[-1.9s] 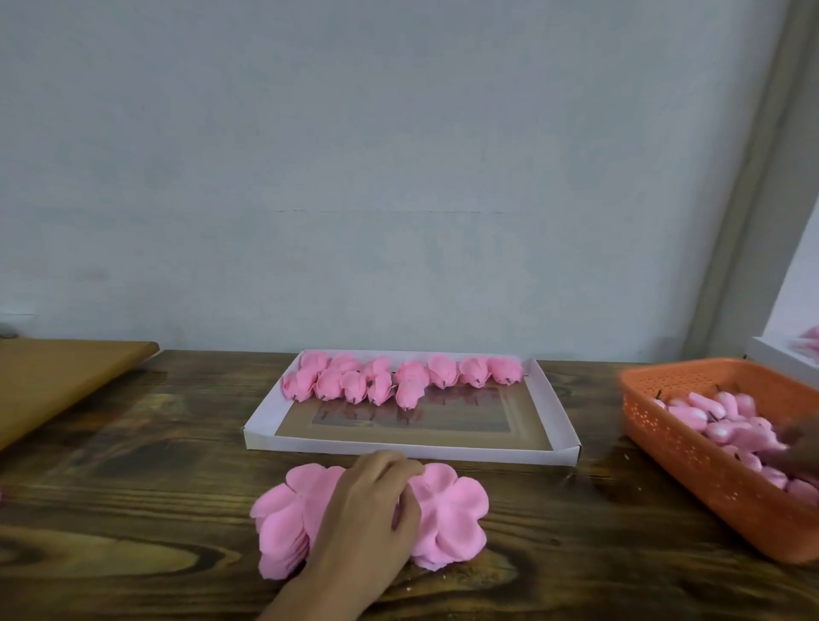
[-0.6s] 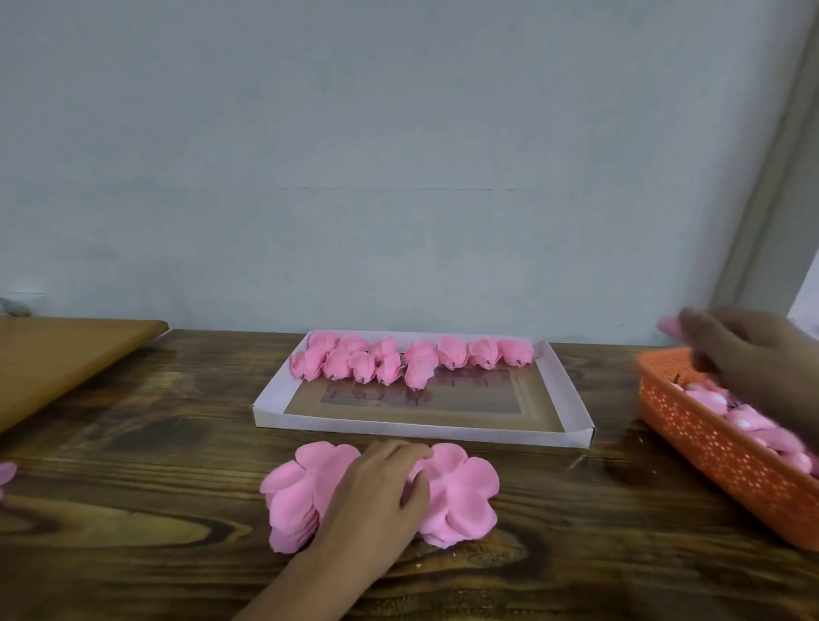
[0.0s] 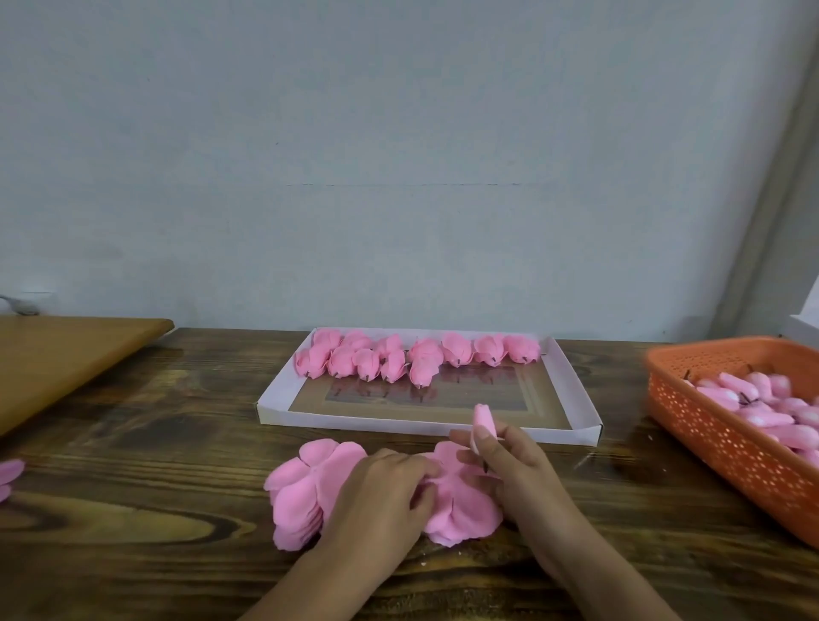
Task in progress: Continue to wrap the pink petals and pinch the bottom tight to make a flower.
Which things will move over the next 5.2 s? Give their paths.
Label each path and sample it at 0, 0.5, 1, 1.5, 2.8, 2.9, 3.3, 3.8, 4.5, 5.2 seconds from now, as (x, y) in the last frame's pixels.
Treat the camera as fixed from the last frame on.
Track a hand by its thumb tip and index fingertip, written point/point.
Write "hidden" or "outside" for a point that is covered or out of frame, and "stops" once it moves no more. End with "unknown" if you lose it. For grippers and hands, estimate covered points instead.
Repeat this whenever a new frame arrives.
pink foam flower bud with stem: (484, 423) (477, 431) (473, 431) (486, 431) (471, 435) (474, 434) (476, 432) (474, 436) (458, 450) (470, 446)
pink five-lobed petal sheet: (454, 485) (454, 485) (449, 472) (442, 465) (433, 466) (432, 465) (436, 466) (438, 466) (447, 484) (448, 482)
left hand: (431, 477)/(450, 461) (428, 469)/(448, 457) (436, 462)/(453, 444) (433, 472)/(443, 458) (436, 477)/(413, 412) (434, 475)/(411, 410) (438, 480)/(416, 406) (439, 483)/(425, 402) (439, 453)/(453, 441) (425, 459)/(428, 429)
right hand: (476, 426)/(459, 436) (473, 437)/(455, 453) (470, 440)/(448, 455) (478, 439)/(462, 448) (465, 445)/(445, 442) (470, 445)/(450, 443) (472, 444)/(456, 437) (467, 447)/(451, 438) (451, 460)/(448, 451) (460, 465)/(458, 444)

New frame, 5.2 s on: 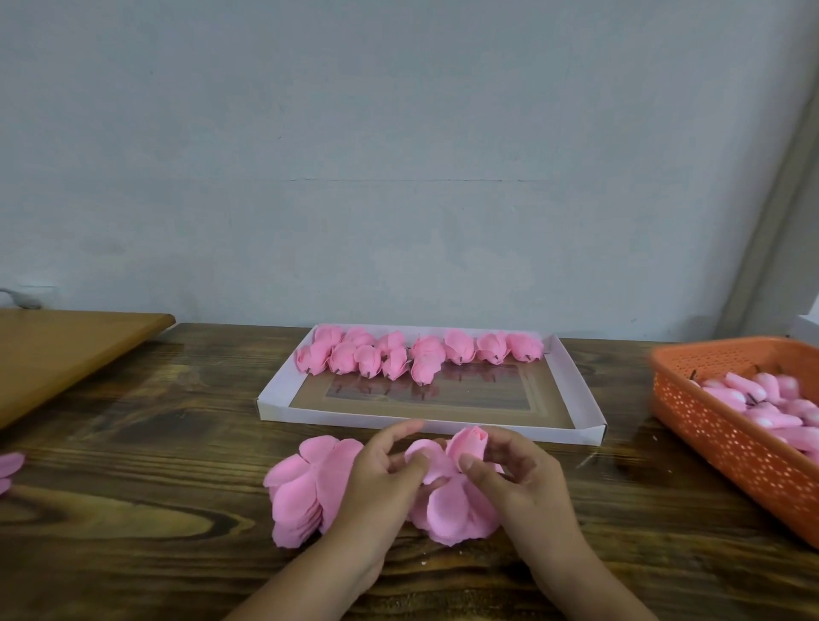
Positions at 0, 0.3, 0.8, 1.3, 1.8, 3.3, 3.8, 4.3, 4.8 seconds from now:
pink foam flower bud with stem: (472, 444) (459, 456) (465, 444) (458, 447) (447, 451) (427, 436) (446, 452) stops
pink five-lobed petal sheet: (449, 480) (443, 487) (456, 485) (450, 486) (450, 488) (437, 474) (452, 463) stops
left hand: (426, 457)/(429, 427) (431, 445)/(429, 428) (445, 467)/(442, 427) (447, 457)/(452, 440) (453, 465)/(461, 447) (430, 438)/(439, 439) (454, 446)/(462, 438) (447, 440)/(455, 444) (451, 457)/(454, 439)
right hand: (462, 464)/(460, 442) (449, 462)/(443, 452) (455, 462)/(452, 440) (460, 469)/(445, 436) (454, 470)/(447, 450) (442, 476)/(442, 473) (461, 457)/(453, 463) (458, 457)/(454, 465) (458, 462)/(454, 445)

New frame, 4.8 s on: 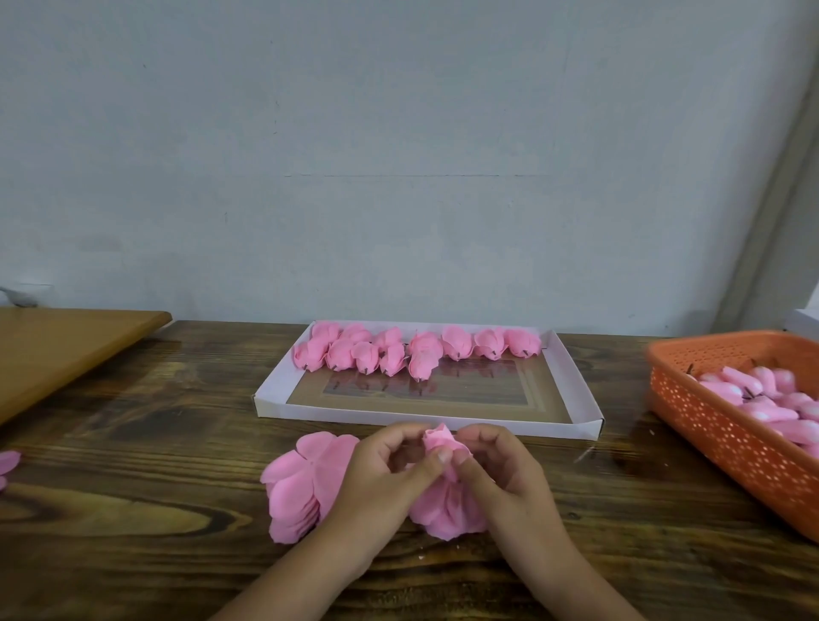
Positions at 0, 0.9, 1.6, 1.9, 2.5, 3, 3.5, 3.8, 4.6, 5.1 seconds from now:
pink foam flower bud with stem: (440, 443) (413, 425) (432, 449) (431, 451) (439, 452) (444, 456) (442, 446) (442, 445) (444, 442) (435, 442)
pink five-lobed petal sheet: (447, 457) (429, 446) (449, 458) (445, 461) (453, 457) (455, 463) (456, 450) (451, 448) (459, 439) (454, 439)
left hand: (448, 451)/(451, 434) (415, 423)/(403, 407) (439, 455)/(436, 431) (440, 459)/(444, 441) (448, 451)/(454, 439) (444, 444)/(464, 445) (437, 450)/(442, 431) (434, 449)/(441, 426) (447, 454)/(449, 426) (434, 449)/(437, 426)
right hand: (455, 457)/(451, 440) (469, 440)/(470, 432) (452, 457)/(468, 423) (467, 465)/(465, 429) (457, 458)/(470, 435) (455, 467)/(457, 447) (451, 462)/(484, 435) (453, 452)/(452, 469) (455, 457)/(444, 444) (481, 433)/(466, 435)

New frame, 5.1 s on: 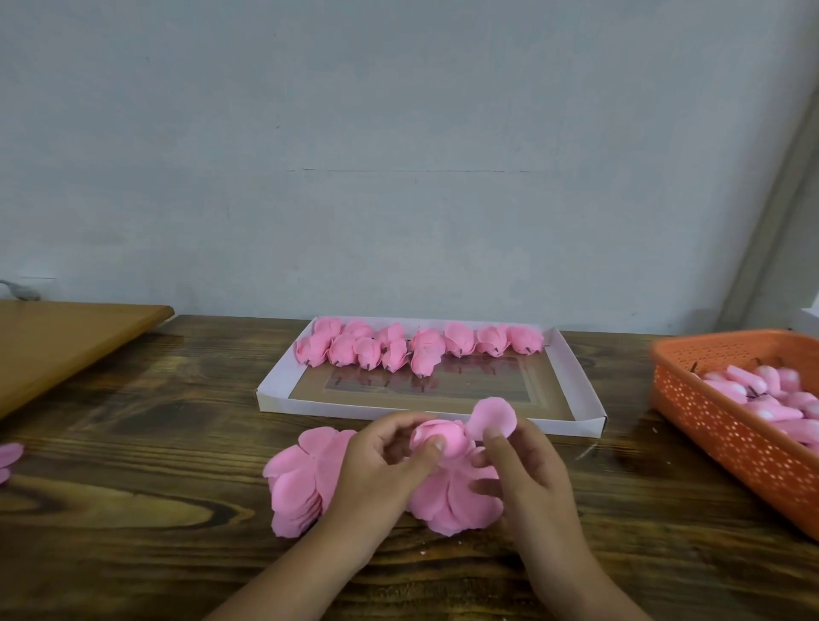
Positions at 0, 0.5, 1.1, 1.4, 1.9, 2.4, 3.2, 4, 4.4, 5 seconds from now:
pink foam flower bud with stem: (438, 438) (439, 442) (443, 446) (446, 449) (444, 446) (448, 454) (442, 453) (456, 451) (457, 437) (424, 466)
pink five-lobed petal sheet: (457, 435) (452, 440) (451, 444) (453, 446) (452, 445) (455, 451) (449, 450) (462, 449) (460, 440) (429, 467)
left hand: (437, 445)/(440, 422) (440, 446)/(429, 409) (448, 453)/(438, 407) (451, 459)/(444, 420) (450, 455)/(444, 416) (453, 470)/(450, 420) (454, 463)/(447, 417) (455, 451)/(462, 428) (473, 464)/(456, 405) (481, 466)/(479, 470)
right hand: (484, 429)/(469, 431) (477, 446)/(464, 431) (467, 449)/(449, 429) (465, 451)/(446, 430) (457, 455)/(444, 436) (472, 455)/(459, 428) (454, 463)/(438, 445) (456, 452)/(462, 425) (473, 440)/(457, 429) (456, 488)/(413, 465)

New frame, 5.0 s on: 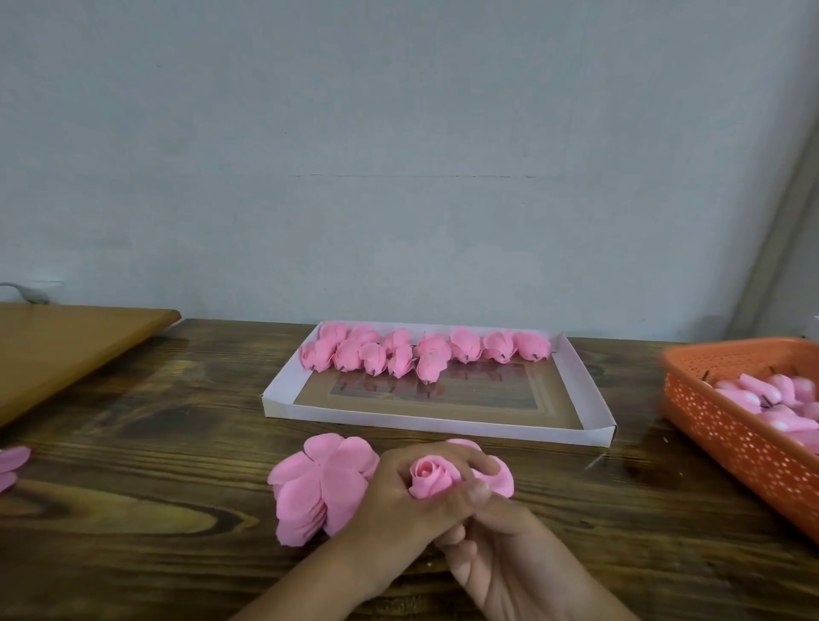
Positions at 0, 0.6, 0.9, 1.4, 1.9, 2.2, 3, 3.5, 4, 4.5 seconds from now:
pink foam flower bud with stem: (433, 476) (420, 467) (420, 473) (422, 489) (419, 490) (422, 491) (431, 492) (457, 467) (465, 476) (465, 482)
pink five-lobed petal sheet: (438, 478) (429, 478) (429, 488) (425, 494) (420, 494) (423, 495) (431, 495) (459, 469) (468, 479) (468, 485)
left hand: (490, 477)/(488, 480) (457, 426)/(477, 466) (455, 424)/(474, 469) (438, 420)/(438, 471) (432, 420)/(433, 479) (437, 420)/(427, 476) (441, 420)/(470, 453) (475, 463)/(473, 444) (472, 480)/(482, 449) (471, 477)/(477, 458)
right hand: (466, 500)/(421, 474) (426, 512)/(422, 497) (428, 514)/(426, 554) (424, 517)/(415, 535) (417, 517)/(408, 551) (424, 523)/(423, 553) (421, 501)/(414, 481) (468, 480)/(434, 471) (471, 479)/(456, 477) (471, 470)/(451, 481)

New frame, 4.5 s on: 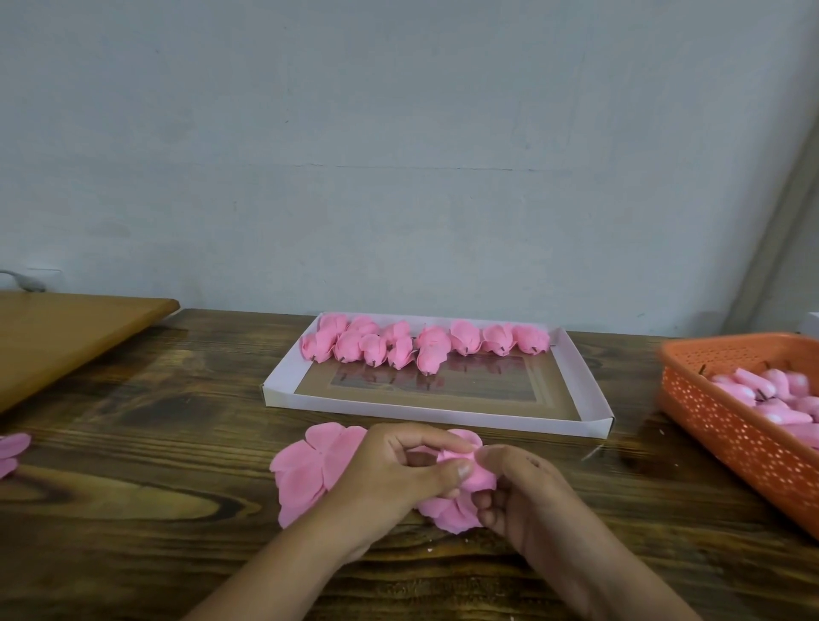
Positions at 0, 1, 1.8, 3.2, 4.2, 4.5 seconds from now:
pink foam flower bud with stem: (467, 470) (424, 410) (437, 423) (447, 448) stops
pink five-lobed petal sheet: (470, 472) (427, 410) (439, 423) (450, 448) hidden hidden
pink five-lobed petal sheet: (450, 506) (463, 468) (493, 452) (485, 453) (468, 467) (470, 467)
left hand: (473, 464)/(479, 446) (413, 412)/(415, 397) (429, 424)/(431, 409) (446, 449)/(450, 433) (464, 456)/(462, 434) (445, 442)/(460, 437)
right hand: (473, 458)/(452, 469) (477, 475)/(485, 441) (514, 440)/(493, 434) (496, 434)/(494, 450) (478, 449)/(457, 434) (475, 454)/(462, 443)

